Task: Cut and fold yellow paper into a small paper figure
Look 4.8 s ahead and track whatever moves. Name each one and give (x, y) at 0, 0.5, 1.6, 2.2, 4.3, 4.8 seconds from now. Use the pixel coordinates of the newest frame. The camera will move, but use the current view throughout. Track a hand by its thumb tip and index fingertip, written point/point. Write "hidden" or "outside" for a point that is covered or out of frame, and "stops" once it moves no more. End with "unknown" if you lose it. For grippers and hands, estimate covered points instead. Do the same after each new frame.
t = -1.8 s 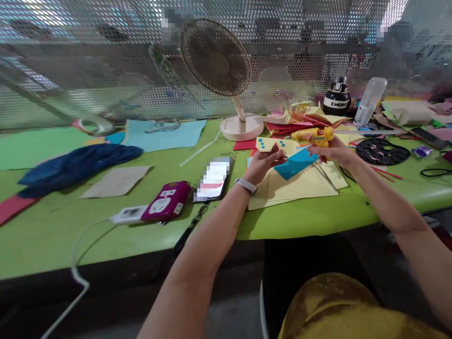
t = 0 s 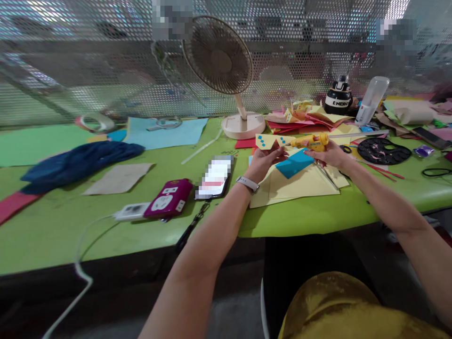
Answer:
yellow hot glue gun: (314, 141) (315, 141) (358, 122) (368, 152) stops
metal tweezers: (326, 176) (326, 176) (326, 176) (326, 176) (306, 148) (306, 149)
right hand: (300, 155)/(309, 154) (299, 155)/(312, 155) (347, 134)/(356, 126) (375, 149)/(373, 145) (292, 148)/(296, 157) (291, 150)/(295, 157)

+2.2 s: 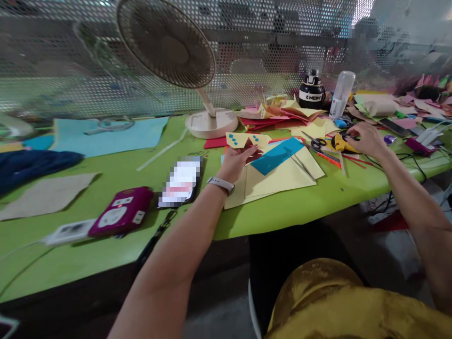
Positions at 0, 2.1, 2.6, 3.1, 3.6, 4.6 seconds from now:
metal tweezers: (302, 166) (281, 143) (281, 144) (282, 142) (283, 141) (287, 139)
right hand: (347, 140)/(345, 136) (265, 143)/(272, 153) (265, 145)/(271, 152) (268, 141)/(276, 151) unknown

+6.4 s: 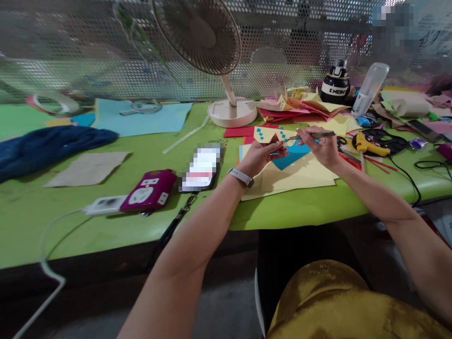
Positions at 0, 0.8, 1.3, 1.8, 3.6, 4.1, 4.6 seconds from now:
yellow paper cutout with blue diamonds: (273, 135) (274, 136) (278, 139) (278, 139) (306, 90) (309, 121) (289, 95)
metal tweezers: (314, 136) (322, 130) (306, 134) (305, 134) (342, 95) (331, 122) (326, 127)
left hand: (286, 143)/(281, 144) (285, 143)/(280, 144) (288, 148)/(284, 146) (289, 149)/(284, 148) (289, 146)/(287, 149) (287, 141)/(283, 149) (288, 142)/(285, 153)
right hand: (295, 130)/(296, 140) (306, 126)/(300, 126) (292, 137)/(292, 131) (291, 137)/(291, 134) (324, 97)/(327, 89) (318, 119)/(320, 119) (284, 91)/(286, 95)

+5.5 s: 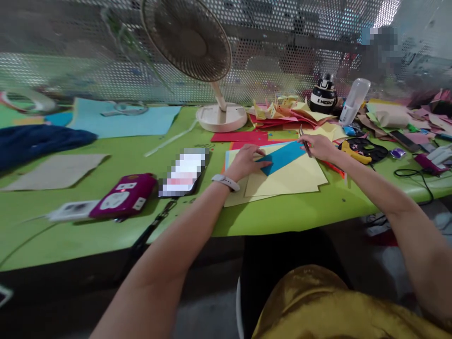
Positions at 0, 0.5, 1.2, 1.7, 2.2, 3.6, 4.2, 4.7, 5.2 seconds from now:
metal tweezers: (305, 143) (287, 138) (293, 135) hidden hidden (279, 138) (271, 137) stops
blue paper strip: (283, 156) (278, 158) (279, 153) (267, 139) (264, 137) stops
smaller yellow paper sheet: (284, 175) (284, 175) (284, 175) (284, 175) (284, 175) (284, 175) (284, 175) (278, 175) (276, 169)
left hand: (269, 163)/(262, 157) (266, 160)/(262, 159) (261, 152)/(259, 152) (247, 138)/(245, 135) (253, 147)/(252, 141) (265, 160)/(262, 150) (265, 161)/(261, 150) (264, 160)/(262, 148) (276, 176)/(272, 176)
right hand: (302, 149)/(296, 144) (288, 146)/(280, 142) (289, 139)/(287, 136) (280, 131)/(282, 128) (283, 130)/(279, 127) (281, 140)/(277, 139) (279, 141)/(276, 137) (275, 188)/(271, 184) (280, 176)/(280, 178)

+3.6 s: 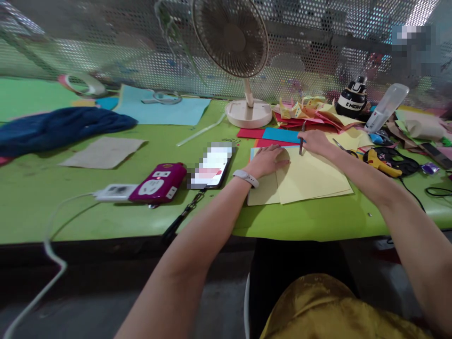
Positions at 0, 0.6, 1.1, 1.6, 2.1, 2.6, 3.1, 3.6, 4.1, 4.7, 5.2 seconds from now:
smaller yellow paper sheet: (311, 175) (311, 175) (305, 180) (305, 174) (309, 172) (316, 172) (314, 176) (313, 171) (315, 165) (314, 170) (312, 172)
left hand: (287, 161)/(284, 150) (287, 161)/(283, 149) (285, 160)/(284, 148) (302, 180)/(295, 179) (290, 183)/(286, 177) (304, 180)/(295, 184) (298, 183)/(288, 187) (292, 186)/(282, 189) (297, 183)/(285, 187) (295, 182)/(283, 187) (292, 182)/(281, 186)
right hand: (304, 142)/(299, 140) (302, 143)/(299, 138) (296, 191)/(292, 186) (303, 179)/(301, 181) (324, 178)/(328, 181) (323, 175)/(320, 163) (310, 202)/(302, 175) (309, 204)/(300, 179) (315, 188)/(312, 164) (322, 176)/(319, 169) (318, 186)/(311, 174)

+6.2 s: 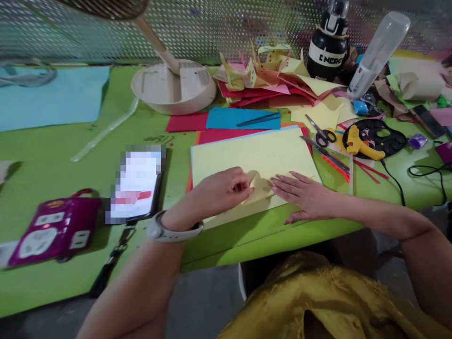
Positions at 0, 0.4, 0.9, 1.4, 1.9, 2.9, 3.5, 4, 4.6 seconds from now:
smaller yellow paper sheet: (269, 186) (271, 186) (269, 187) (279, 185) (280, 187) (282, 182) (275, 169) (282, 158) (277, 156)
large yellow paper sheet: (253, 167) (253, 167) (253, 167) (253, 167) (253, 167) (253, 167) (256, 158) (260, 150) (259, 151)
left hand: (251, 189)/(241, 196) (252, 189)/(242, 196) (252, 188)/(242, 195) (263, 193)/(277, 177) (287, 209)/(282, 172) (288, 198)/(283, 168) (272, 179)/(275, 156) (273, 169)/(275, 148) (274, 169)/(276, 148)
right hand: (283, 225)/(268, 190) (284, 226)/(269, 190) (285, 226)/(268, 190) (284, 222)/(268, 187) (285, 218)/(271, 181) (279, 193)/(275, 164) (276, 182)/(273, 155) (287, 168)/(283, 142) (271, 164)/(266, 139)

